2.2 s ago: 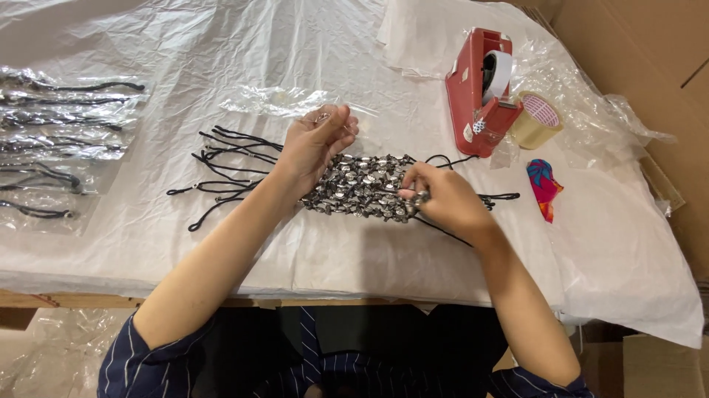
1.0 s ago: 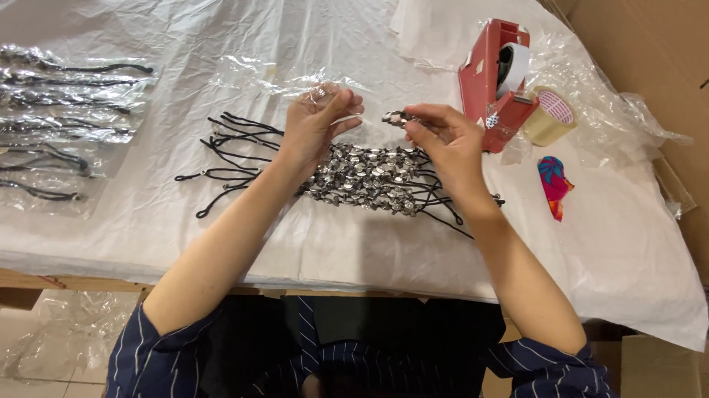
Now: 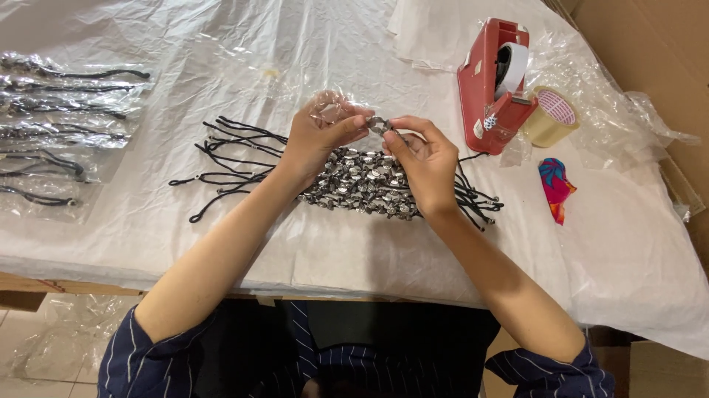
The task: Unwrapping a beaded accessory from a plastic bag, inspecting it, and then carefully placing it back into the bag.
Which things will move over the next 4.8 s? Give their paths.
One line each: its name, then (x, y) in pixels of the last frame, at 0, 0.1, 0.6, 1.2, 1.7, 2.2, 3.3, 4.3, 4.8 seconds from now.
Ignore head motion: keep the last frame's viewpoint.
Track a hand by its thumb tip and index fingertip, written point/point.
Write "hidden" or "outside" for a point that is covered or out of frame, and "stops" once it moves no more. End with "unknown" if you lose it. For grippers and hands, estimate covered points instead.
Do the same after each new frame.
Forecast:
silver beaded bracelet with black cords: (388, 129) (381, 131) (378, 126) (375, 136) (389, 127) (389, 123) (376, 117) (374, 120) (368, 118)
long clear plastic bag: (282, 80) (284, 82) (286, 75) (285, 86) (287, 95) (292, 87) (291, 98) (296, 91) (296, 94)
left hand: (365, 117)/(353, 106) (364, 117)/(351, 104) (367, 119)/(354, 99) (367, 113)/(352, 101) (368, 109)/(354, 106) (381, 129)/(362, 101) (375, 121)/(363, 100) (381, 140)/(370, 95) (375, 132)/(373, 100)
right hand: (389, 133)/(395, 123) (387, 137)/(387, 123) (382, 138)/(391, 125) (360, 160)/(385, 126) (384, 135)/(389, 117) (393, 132)/(406, 124) (390, 135)/(393, 119) (395, 133)/(402, 127) (389, 137)/(392, 123)

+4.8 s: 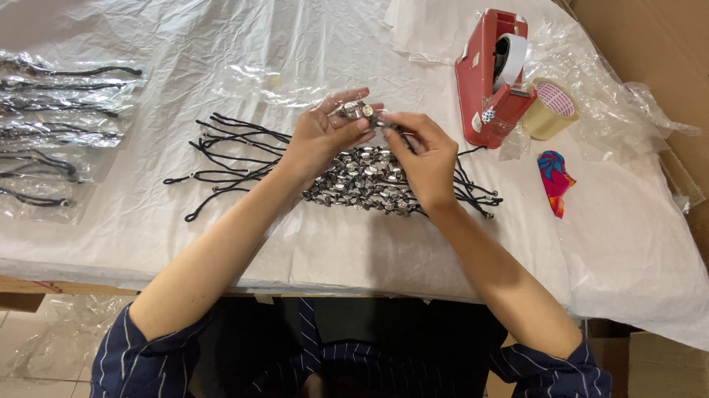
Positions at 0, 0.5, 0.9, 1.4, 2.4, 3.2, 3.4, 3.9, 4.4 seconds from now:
silver beaded bracelet with black cords: (362, 112) (365, 111) (365, 114) (359, 113) (355, 112) (356, 116) (364, 115) (365, 122) (391, 103)
long clear plastic bag: (288, 88) (287, 103) (293, 88) (280, 70) (283, 88) (287, 92) (289, 93) (283, 100) (317, 82)
left hand: (370, 126)/(367, 94) (361, 113)/(362, 112) (380, 126)/(374, 109) (367, 119)/(364, 100) (368, 117)/(358, 106) (384, 124)/(378, 120) (379, 112)/(370, 123) (366, 119)/(356, 117) (359, 105)/(359, 107)
right hand: (384, 132)/(387, 117) (385, 131)/(384, 119) (387, 131)/(398, 120) (387, 130)/(392, 121) (388, 128)/(391, 119) (384, 132)/(393, 123) (391, 126)/(401, 118) (385, 133)/(394, 123) (416, 110)/(430, 104)

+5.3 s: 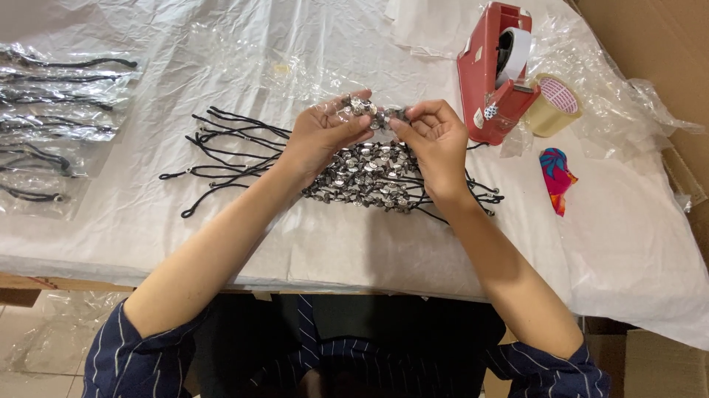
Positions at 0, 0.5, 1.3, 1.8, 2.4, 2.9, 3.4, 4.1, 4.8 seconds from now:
silver beaded bracelet with black cords: (374, 113) (363, 105) (363, 113) (382, 101) (418, 153) (466, 168) (450, 32) (397, 57) (398, 83)
long clear plastic bag: (305, 80) (289, 87) (292, 77) (308, 74) (306, 209) (374, 252) (440, 146) (370, 168) (360, 180)
left hand: (373, 119)/(367, 101) (353, 102)/(348, 96) (379, 122)/(361, 111) (365, 105)/(361, 64) (297, 203)/(362, 171) (324, 113)/(401, 97) (476, 51)/(462, 57) (410, 56)/(416, 45) (415, 62)/(428, 56)
right hand: (394, 121)/(411, 113) (387, 123)/(393, 103) (389, 125)/(395, 111) (408, 109)/(416, 95) (460, 114)/(458, 94) (501, 143)/(491, 129) outside outside outside

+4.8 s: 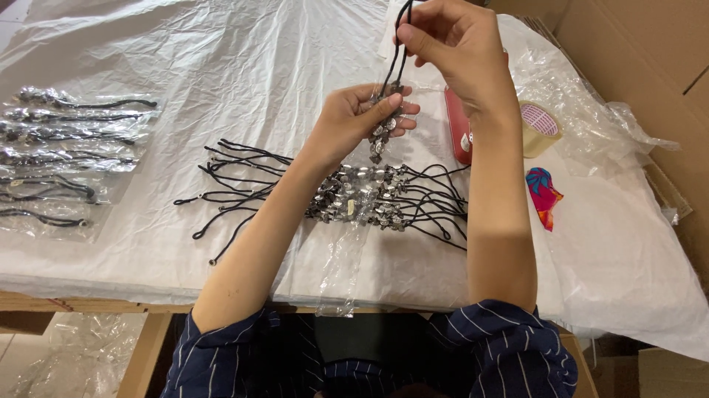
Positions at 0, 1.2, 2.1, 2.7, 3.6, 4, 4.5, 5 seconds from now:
silver beaded bracelet with black cords: (385, 115) (381, 126) (371, 109) (373, 77) (386, 73) (385, 68) (402, 94) (405, 94)
long clear plastic bag: (356, 199) (350, 203) (367, 172) (364, 144) (370, 138) (362, 111) (375, 139) (374, 146)
left hand: (398, 98)/(411, 91) (400, 104)/(411, 100) (380, 80)/(385, 68) (387, 101)/(382, 96) (387, 86)/(383, 59) (405, 2)/(406, 2) (419, 38)/(417, 48) (420, 47)/(416, 56)
right hand: (398, 31)/(408, 20) (393, 25)/(405, 30) (379, 50)/(384, 52) (396, 17)/(400, 29) outside/(413, 9) outside/(411, 4) outside outside

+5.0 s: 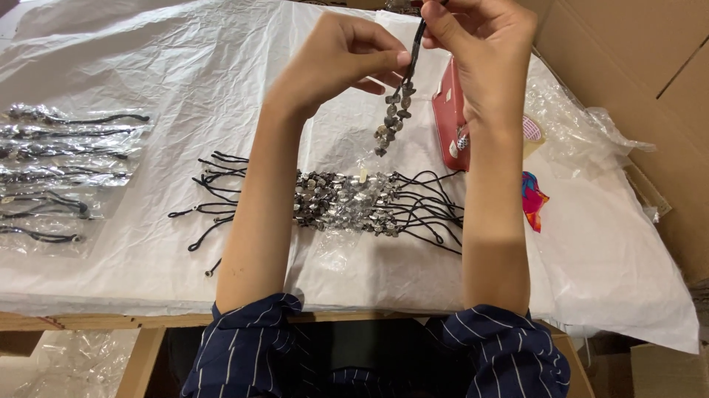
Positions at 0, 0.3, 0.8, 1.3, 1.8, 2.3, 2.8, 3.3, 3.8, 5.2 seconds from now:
silver beaded bracelet with black cords: (398, 105) (386, 116) (389, 111) (381, 83) (369, 77) (383, 93) (386, 114) (385, 103) (359, 80) (387, 122)
long clear plastic bag: (369, 157) (356, 157) (362, 154) (371, 130) (360, 127) (369, 134) (373, 143) (374, 134) (357, 117) (382, 135)
left hand: (411, 59)/(407, 67) (412, 58)/(405, 64) (409, 53)/(403, 62) (386, 8)/(379, 8) outside (401, 11)/(394, 8) (417, 33)/(409, 45) (403, 21)/(402, 29) outside/(361, 2) (415, 16)/(406, 21)
right hand: (423, 1)/outside (408, 31)/(418, 22) (424, 5)/(440, 15) (392, 68)/(396, 38) (389, 33)/(389, 24) outside/(442, 10) (425, 3)/(420, 15) (414, 37)/outside (369, 72)/(363, 66) outside

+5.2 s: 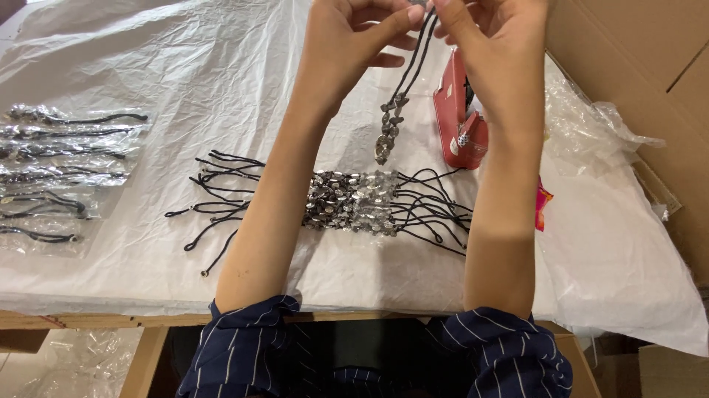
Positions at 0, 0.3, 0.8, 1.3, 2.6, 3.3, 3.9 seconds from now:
silver beaded bracelet with black cords: (391, 119) (389, 127) (393, 117) (425, 111) (419, 161) (411, 161) (396, 137)
long clear plastic bag: (387, 133) (387, 135) (392, 121) (425, 108) (435, 93) (436, 92) (466, 62)
left hand: (420, 11)/(410, 17) (428, 20)/(419, 27) outside outside outside/(408, 2) (409, 1)/(427, 11) (416, 133)/(418, 126)
right hand: outside outside/(443, 7) outside/(450, 1) outside/(500, 3) outside/(542, 9) outside/(543, 7) outside

